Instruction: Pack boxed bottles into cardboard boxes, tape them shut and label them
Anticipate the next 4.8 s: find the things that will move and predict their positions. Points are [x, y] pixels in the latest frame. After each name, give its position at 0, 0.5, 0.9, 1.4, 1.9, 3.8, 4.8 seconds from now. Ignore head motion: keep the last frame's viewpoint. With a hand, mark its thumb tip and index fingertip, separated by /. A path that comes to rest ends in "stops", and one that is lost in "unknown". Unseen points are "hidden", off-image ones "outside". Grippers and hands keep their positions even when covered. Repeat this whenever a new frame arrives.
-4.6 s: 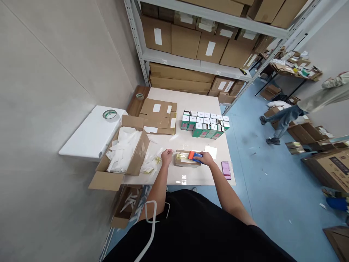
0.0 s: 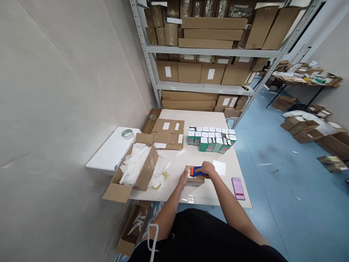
small cardboard box: [194, 176] [194, 175] [194, 175] [194, 174] [180, 173] [193, 179] [189, 177]
blue and orange tape dispenser: [198, 172] [205, 174] [207, 176] [215, 179] [186, 173] [211, 180] [210, 184]
right hand: [194, 172]/[201, 168] [202, 173]/[209, 174] [207, 175]/[215, 177] [213, 178]/[219, 182] [186, 173]/[192, 176] [210, 181]/[218, 182] [209, 182]/[215, 187]

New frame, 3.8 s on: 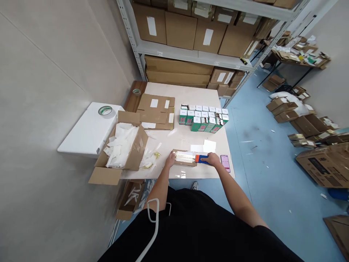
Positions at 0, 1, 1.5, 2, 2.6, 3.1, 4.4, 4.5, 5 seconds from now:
small cardboard box: [185, 158] [181, 157] [174, 156] [178, 156] [180, 153] stops
blue and orange tape dispenser: [203, 159] [202, 162] [181, 156] [179, 152] [199, 152] [197, 156] [199, 157] [206, 159] [207, 159]
left hand: [175, 153]/[174, 151] [169, 151]/[170, 152] [170, 146]/[169, 144] [171, 150]/[168, 147] stops
right hand: [202, 160]/[209, 160] [201, 160]/[206, 164] [180, 155]/[187, 158] [177, 153]/[184, 147] [196, 152]/[203, 152] [197, 156]/[203, 154] [201, 158]/[205, 157] [204, 160]/[209, 158] [207, 163]/[209, 160]

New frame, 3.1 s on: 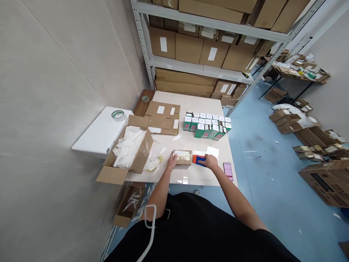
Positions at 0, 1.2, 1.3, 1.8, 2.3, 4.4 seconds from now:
small cardboard box: [183, 157] [182, 157] [182, 157] [182, 156] hidden [183, 147]
blue and orange tape dispenser: [200, 160] [202, 161] [209, 165] [210, 164] [212, 166] [212, 166]
right hand: [199, 161]/[205, 159] [203, 163]/[208, 162] [207, 165]/[211, 164] [210, 169]/[211, 165] [203, 163]/[204, 160] [187, 160]/[184, 153]

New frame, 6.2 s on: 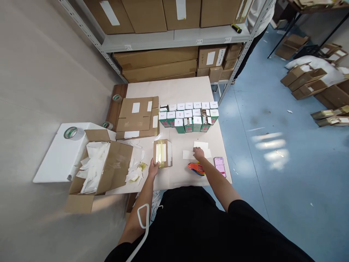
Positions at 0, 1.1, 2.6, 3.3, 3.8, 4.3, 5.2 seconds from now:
white shipping label: [202, 147] [193, 144] [195, 141] [193, 143] [194, 145] [183, 145] [183, 141]
white label strip: [191, 154] [193, 150] [202, 146] [201, 147] [206, 144] [209, 145] [198, 146]
left hand: [159, 162]/[155, 157] [183, 152]/[184, 153] [189, 148]/[189, 149] [189, 152]/[194, 139] [193, 149]/[193, 148] [183, 143]/[182, 143] [178, 149]/[178, 147]
right hand: [194, 155]/[193, 152] [198, 151]/[196, 150] [211, 147]/[208, 146] [205, 150]/[205, 140] [212, 146]/[213, 142] [216, 144]/[218, 147] [193, 146]/[195, 139]

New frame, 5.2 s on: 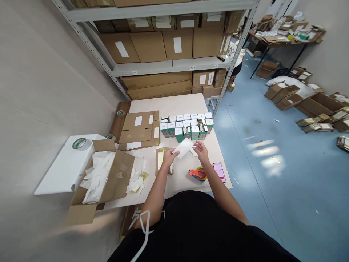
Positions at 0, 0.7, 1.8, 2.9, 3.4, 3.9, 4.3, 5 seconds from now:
white shipping label: [184, 148] [176, 142] [172, 155] [98, 184] [11, 249] outside outside [122, 172]
label backing paper: hidden hidden hidden [137, 168] [59, 231] outside hidden hidden
left hand: [180, 151]/[180, 151] [176, 148]/[176, 147] [166, 157]/[172, 156] [85, 187]/[97, 189] outside/[18, 255] outside outside [129, 184]/[116, 169]
right hand: [194, 148]/[195, 143] [185, 153]/[185, 153] [171, 158]/[172, 160] [140, 169]/[148, 169] [54, 234]/[69, 225] outside/[69, 257] [32, 255]/[48, 251] [123, 179]/[130, 179]

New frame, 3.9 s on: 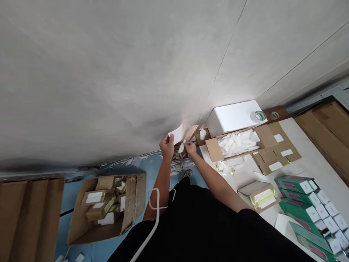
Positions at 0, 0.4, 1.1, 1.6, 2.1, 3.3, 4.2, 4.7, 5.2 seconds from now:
small cardboard box: [260, 196] [260, 196] [260, 196] [260, 196] [260, 196] [258, 187] [265, 186] [281, 189] [196, 190]
white shipping label: [177, 134] [195, 129] [278, 181] [283, 198] [266, 193] [260, 186] [267, 181] [282, 184] [194, 186]
left hand: [172, 134]/[172, 142] [196, 135]/[196, 138] [269, 192]/[278, 173] [274, 197]/[271, 188] [258, 191]/[259, 188] [253, 191]/[255, 186] [257, 183]/[253, 174] [270, 195]/[262, 179] [186, 210]/[180, 191]
right hand: [184, 143]/[186, 146] [207, 140]/[205, 144] [278, 190]/[271, 189] [283, 207]/[276, 204] [261, 199]/[266, 200] [258, 196]/[257, 195] [271, 197]/[268, 195] [291, 208]/[284, 202] [213, 207]/[212, 197]

